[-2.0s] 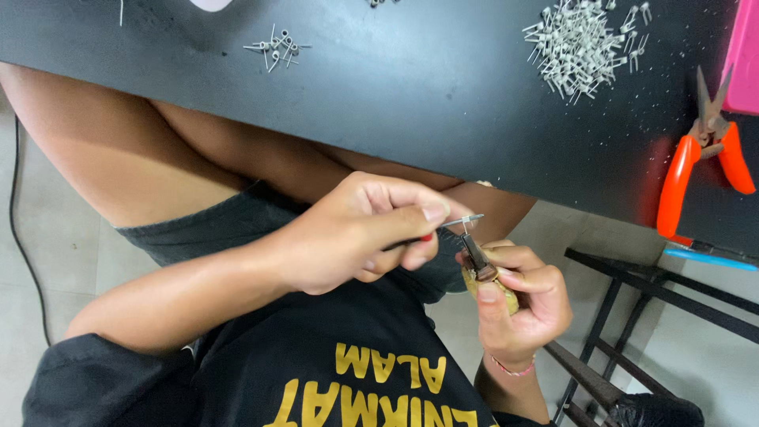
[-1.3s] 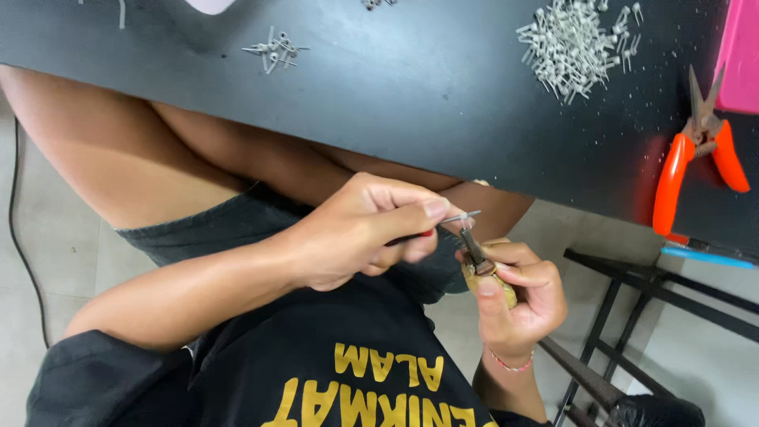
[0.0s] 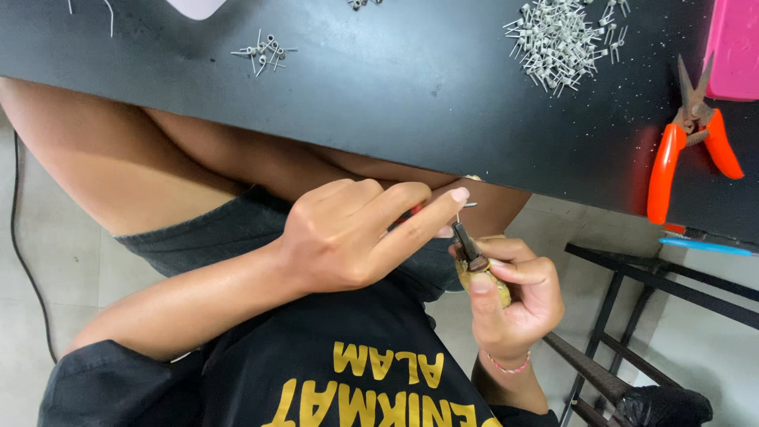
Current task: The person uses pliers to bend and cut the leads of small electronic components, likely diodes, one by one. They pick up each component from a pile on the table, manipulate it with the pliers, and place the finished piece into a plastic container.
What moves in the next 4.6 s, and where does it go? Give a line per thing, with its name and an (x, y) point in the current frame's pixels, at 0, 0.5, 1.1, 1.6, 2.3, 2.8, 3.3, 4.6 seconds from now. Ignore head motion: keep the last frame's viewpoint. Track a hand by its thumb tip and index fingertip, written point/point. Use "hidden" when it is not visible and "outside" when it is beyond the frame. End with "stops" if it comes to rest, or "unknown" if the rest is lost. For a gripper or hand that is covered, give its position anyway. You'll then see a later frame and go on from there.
yellow-handled pliers: (477, 262) (477, 258) (475, 261) (480, 263) (484, 270) (485, 271) (492, 279) (465, 297)
red and black screwdriver: (416, 210) (401, 215) (422, 222) (422, 207) (414, 208) (414, 208) (408, 222) (428, 282)
small wire coil with leads: (457, 209) (458, 205) (456, 208) (466, 208) (467, 211) (468, 212) (466, 219) (420, 278)
left hand: (447, 226)/(457, 191) (442, 214)/(442, 177) (430, 192)/(465, 216) (453, 218)/(466, 191) (459, 211)/(460, 202) (460, 208)/(457, 206) (453, 223)/(455, 214) (413, 263)/(422, 271)
right hand: (477, 276)/(498, 275) (477, 270)/(497, 270) (474, 271)/(495, 275) (478, 274)/(499, 277) (484, 282)/(504, 285) (488, 286)/(505, 285) (507, 294)/(515, 289) (467, 314)/(466, 307)

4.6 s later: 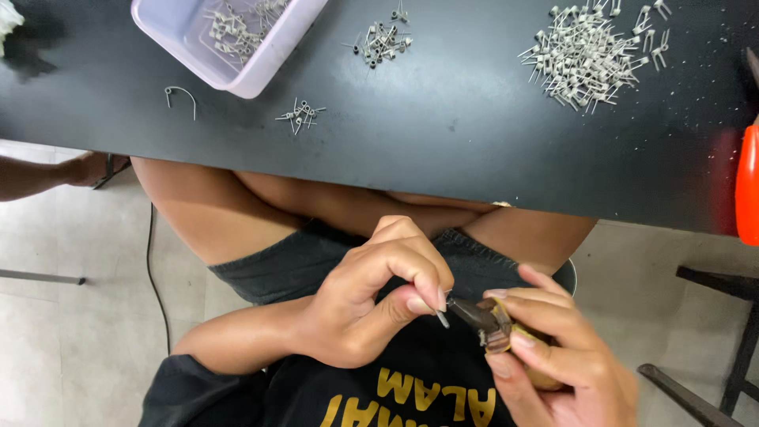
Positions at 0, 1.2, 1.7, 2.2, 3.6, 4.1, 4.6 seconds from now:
yellow-handled pliers: (496, 329) (509, 320) (497, 315) (498, 313) (530, 317) outside outside
red and black screwdriver: (438, 313) (385, 278) (390, 251) (400, 251) (369, 295) (404, 318) (393, 310)
small wire coil with leads: (440, 308) (465, 297) (467, 261) (475, 259) hidden (436, 383) (448, 353)
left hand: (419, 295)/(436, 302) (434, 291)/(434, 301) (434, 257)/(439, 266) (442, 247)/(442, 257) (403, 332)/(438, 299) (424, 372)/(440, 341) (420, 369)/(443, 346)
right hand: (499, 346)/(497, 339) (517, 337)/(530, 323) (498, 337)/(522, 325) (496, 337)/(521, 325) (554, 340)/(565, 310) (452, 401)/outside (469, 375)/(515, 421)

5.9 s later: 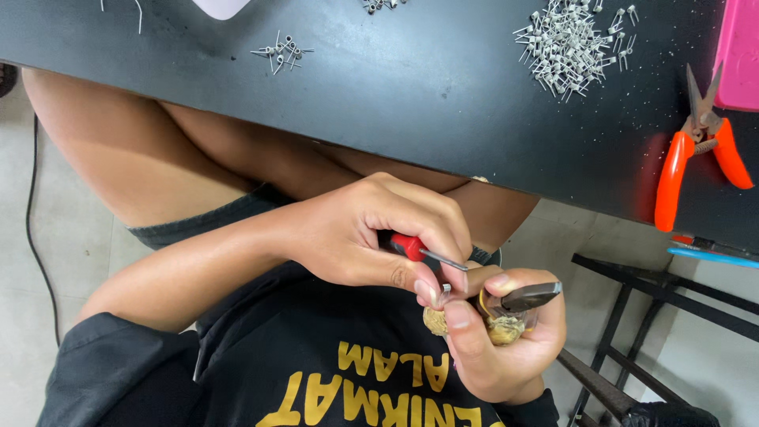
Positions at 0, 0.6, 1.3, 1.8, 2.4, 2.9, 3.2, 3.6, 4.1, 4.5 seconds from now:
yellow-handled pliers: (498, 311) (490, 311) (425, 262) (419, 268) stops
red and black screwdriver: (409, 247) (397, 258) (467, 135) (354, 194) (320, 193) (334, 200) (330, 209) (342, 214) (343, 218) (335, 218)
small wire coil with leads: (446, 291) (445, 306) (533, 130) hidden hidden hidden hidden hidden hidden hidden
small wire coil with leads: hidden hidden hidden hidden hidden hidden outside (403, 18) (398, 84) (387, 94)
small clump of wire coils: hidden hidden hidden hidden hidden (424, 28) (433, 73) stops
left hand: (436, 302)/(462, 286) (433, 307)/(448, 297) (518, 150)/(527, 153) (416, 206)/(435, 181) (374, 201)/(390, 186) (382, 209)/(398, 198) (381, 216)/(392, 208) (390, 222)/(401, 218) (393, 227)/(402, 221) (384, 226)/(394, 220)
right hand: (451, 305)/(492, 288) (425, 313)/(472, 292) (414, 269)/(424, 242) (447, 217)/(434, 209) (419, 7)/outside (465, 38)/outside (461, 36)/outside (463, 59)/(412, 6) (433, 68)/(430, 68) (396, 82)/(397, 95)

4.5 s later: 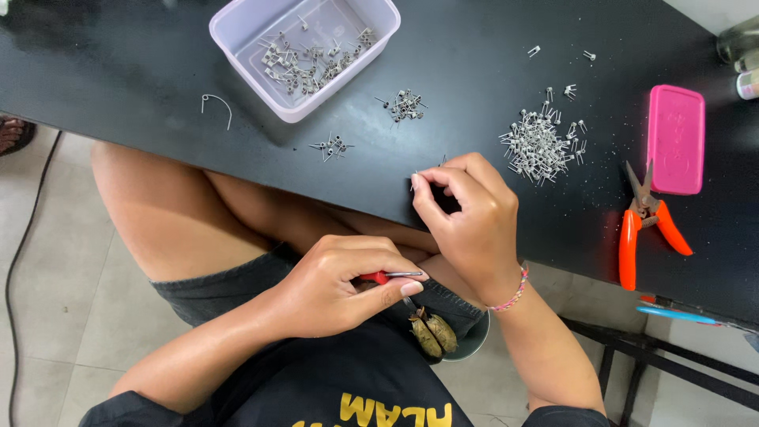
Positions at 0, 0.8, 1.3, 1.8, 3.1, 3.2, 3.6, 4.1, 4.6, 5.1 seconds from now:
yellow-handled pliers: (427, 325) (427, 325) (427, 325) (416, 320) (467, 303) stops
red and black screwdriver: (376, 278) (406, 294) (404, 283) (424, 260) (409, 259) (408, 258) (395, 256) (407, 268) stops
small wire coil with leads: (414, 183) (465, 296) (452, 292) (457, 255) (452, 250) (450, 249) (443, 246) (453, 258) stops
left hand: (417, 285)/(423, 281) (433, 294)/(444, 292) (449, 289)/(443, 284) (450, 249)/(449, 264) (450, 252)/(451, 254) (445, 254)/(449, 220) (435, 249)/(436, 245) (440, 263)/(452, 255) (442, 264)/(453, 258) (441, 254)/(453, 255)
right hand: (421, 174)/(421, 184) (471, 297)/(469, 291) (472, 295)/(455, 287) (408, 330)/(419, 310) (469, 314)/(486, 310) (467, 314)/(484, 310) (476, 317)/(485, 311) (486, 319)/(492, 311) (478, 319)/(490, 312) (478, 317)/(486, 310)

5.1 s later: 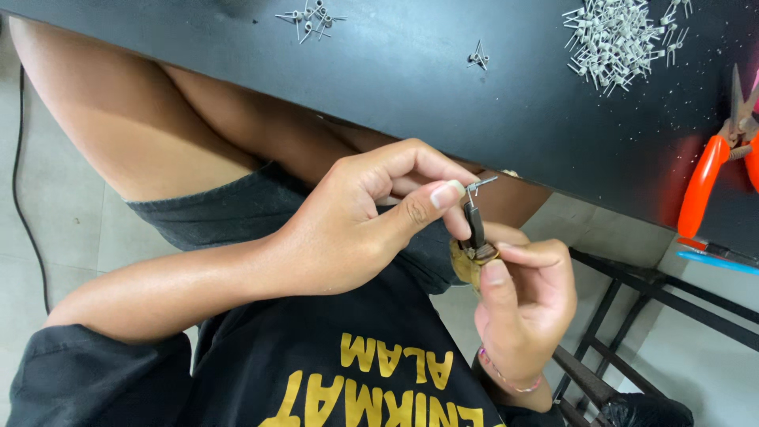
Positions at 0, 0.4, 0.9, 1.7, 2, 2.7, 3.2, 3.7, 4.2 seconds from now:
yellow-handled pliers: (480, 251) (480, 250) (485, 256) (481, 255) (481, 256) (479, 258) (490, 258) stops
red and black screwdriver: (409, 204) (410, 203) (411, 202) (419, 194) (417, 202) (416, 205) (426, 185) (432, 189) (431, 182)
left hand: (453, 191)/(471, 191) (454, 191)/(473, 192) (455, 190)/(479, 193) (452, 198)/(475, 178) (454, 202)/(477, 188) (457, 203)/(479, 197) (473, 179)/(471, 163) (487, 198)/(482, 163) (464, 179)/(479, 174)
right hand: (493, 268)/(503, 258) (491, 266)/(501, 261) (485, 272)/(509, 266) (501, 268)/(505, 253) (495, 270)/(503, 262) (489, 276)/(504, 267) (488, 270)/(509, 272) (488, 278)/(510, 279) (481, 281)/(506, 281)

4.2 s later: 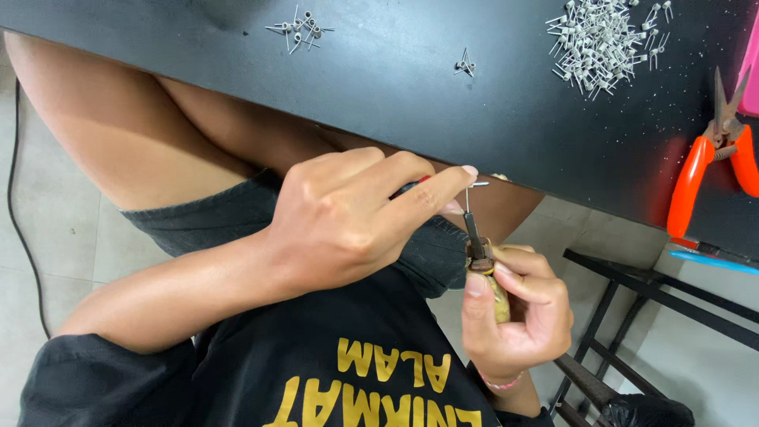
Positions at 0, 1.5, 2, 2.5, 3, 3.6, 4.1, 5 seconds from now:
red and black screwdriver: (421, 181) (418, 227) (430, 216) (421, 219) (429, 210) (422, 217) (423, 206) (426, 208)
small wire coil with leads: (468, 186) (462, 214) (475, 219) (465, 207) (467, 211) (473, 211) (463, 206) (466, 207)
left hand: (453, 178)/(467, 173) (433, 198)/(464, 215) (470, 234)/(473, 204) (446, 197)/(468, 202) (452, 219)/(470, 193) (454, 231)/(456, 190) (455, 226)/(466, 190) (458, 229)/(470, 188)
right hand: (475, 280)/(499, 279) (478, 282)/(501, 278) (491, 283)/(508, 277) (487, 270)/(503, 265) (487, 276)/(504, 273) (491, 274)/(506, 271) (478, 274)/(495, 270) (481, 270)/(499, 269)

